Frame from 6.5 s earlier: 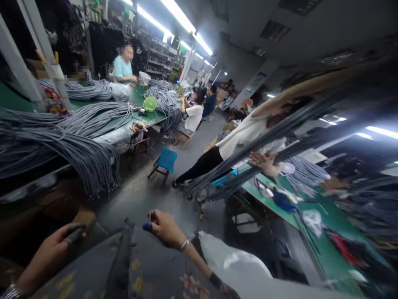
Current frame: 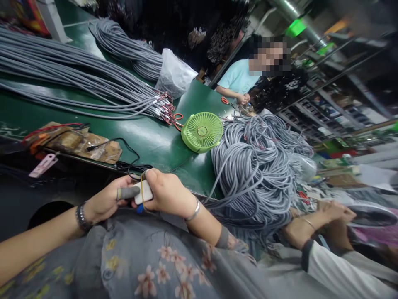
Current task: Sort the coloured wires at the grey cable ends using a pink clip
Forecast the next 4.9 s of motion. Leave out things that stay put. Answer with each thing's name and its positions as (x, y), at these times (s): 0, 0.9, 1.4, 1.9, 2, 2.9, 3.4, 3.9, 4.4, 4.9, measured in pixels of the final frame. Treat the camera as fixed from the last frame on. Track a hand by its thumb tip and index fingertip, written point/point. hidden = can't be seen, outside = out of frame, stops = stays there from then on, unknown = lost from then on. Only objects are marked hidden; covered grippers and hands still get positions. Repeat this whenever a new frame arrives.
white plug adapter: (143, 192) (115, 173) (108, 168) (118, 190) (122, 190) (129, 182) (118, 172) (113, 171) (108, 164) (110, 169)
yellow rubber band: (142, 189) (133, 186) (131, 191) (120, 191) (127, 189) (127, 184) (120, 178) (112, 179) (117, 180) (115, 187)
left hand: (148, 191)/(142, 191) (113, 170)/(111, 166) (106, 165)/(104, 160) (118, 195)/(114, 185) (118, 194)/(119, 187) (123, 187)/(128, 177) (125, 176)/(117, 163) (121, 175)/(109, 160) (107, 165)/(98, 165) (108, 171)/(100, 168)
right hand: (138, 205)/(142, 185) (138, 205)/(145, 206) (144, 191)/(135, 187) (137, 191)/(121, 176) (124, 201)/(120, 179) (109, 192)/(132, 177) (122, 190)/(132, 191) (118, 204)/(119, 202) (119, 197)/(122, 199) (116, 213)/(129, 210)

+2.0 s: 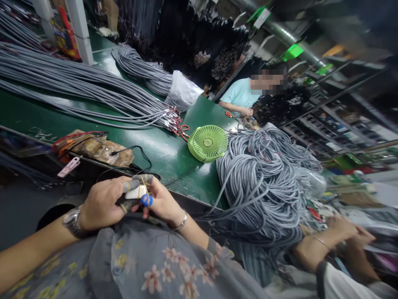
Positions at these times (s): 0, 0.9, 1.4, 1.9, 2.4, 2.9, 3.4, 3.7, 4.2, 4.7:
white plug adapter: (135, 192) (140, 185) (131, 176) (128, 174) (122, 168) (124, 172) (123, 173) (123, 172) (121, 193) (129, 198)
yellow rubber band: (139, 192) (138, 187) (132, 181) (127, 181) (129, 183) (129, 189) (131, 185) (132, 184) (139, 198) (125, 200)
left hand: (130, 196)/(132, 189) (134, 190)/(140, 181) (138, 179)/(130, 167) (135, 178)/(125, 164) (122, 169)/(114, 169) (123, 174)/(116, 171) (121, 173)/(114, 172) (120, 175)/(116, 171) (118, 198)/(119, 177) unknown
right hand: (139, 201)/(132, 182) (125, 193)/(143, 181) (133, 193)/(142, 194) (131, 204)/(131, 203) (131, 199)/(132, 201) (129, 213)/(140, 211) (144, 196)/(146, 203) (141, 180)/(148, 191) (141, 184)/(144, 193) (149, 195)/(137, 191)

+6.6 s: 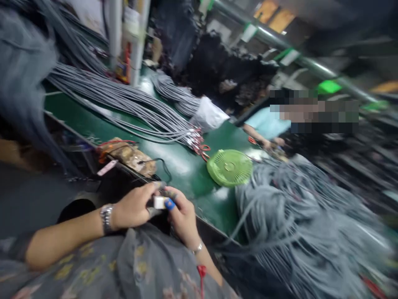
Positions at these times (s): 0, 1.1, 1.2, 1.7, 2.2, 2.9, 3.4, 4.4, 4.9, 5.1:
white plug adapter: (160, 203) (165, 190) (163, 189) (152, 168) (159, 176) (168, 183) (169, 193) (158, 208) stops
yellow rubber band: hidden (162, 190) (163, 188) (152, 168) (159, 176) (167, 183) (168, 196) (159, 207) (158, 203) (157, 202)
left hand: (156, 205)/(165, 195) (174, 206)/(171, 185) (173, 203)/(170, 183) (150, 167)/(158, 168) (161, 179)/(165, 180) (171, 189)/(171, 181) (171, 204)/(171, 195) (157, 220)/(158, 197) (155, 202)/(155, 191) (155, 203)/(154, 194)
right hand: (163, 199)/(159, 195) (161, 214)/(149, 201) (163, 213)/(153, 199) (172, 207)/(165, 195) (159, 190)/(167, 176) (163, 196)/(176, 188) (174, 203)/(179, 198) (160, 213)/(161, 203) (164, 212)/(167, 203) (161, 212)/(162, 204)

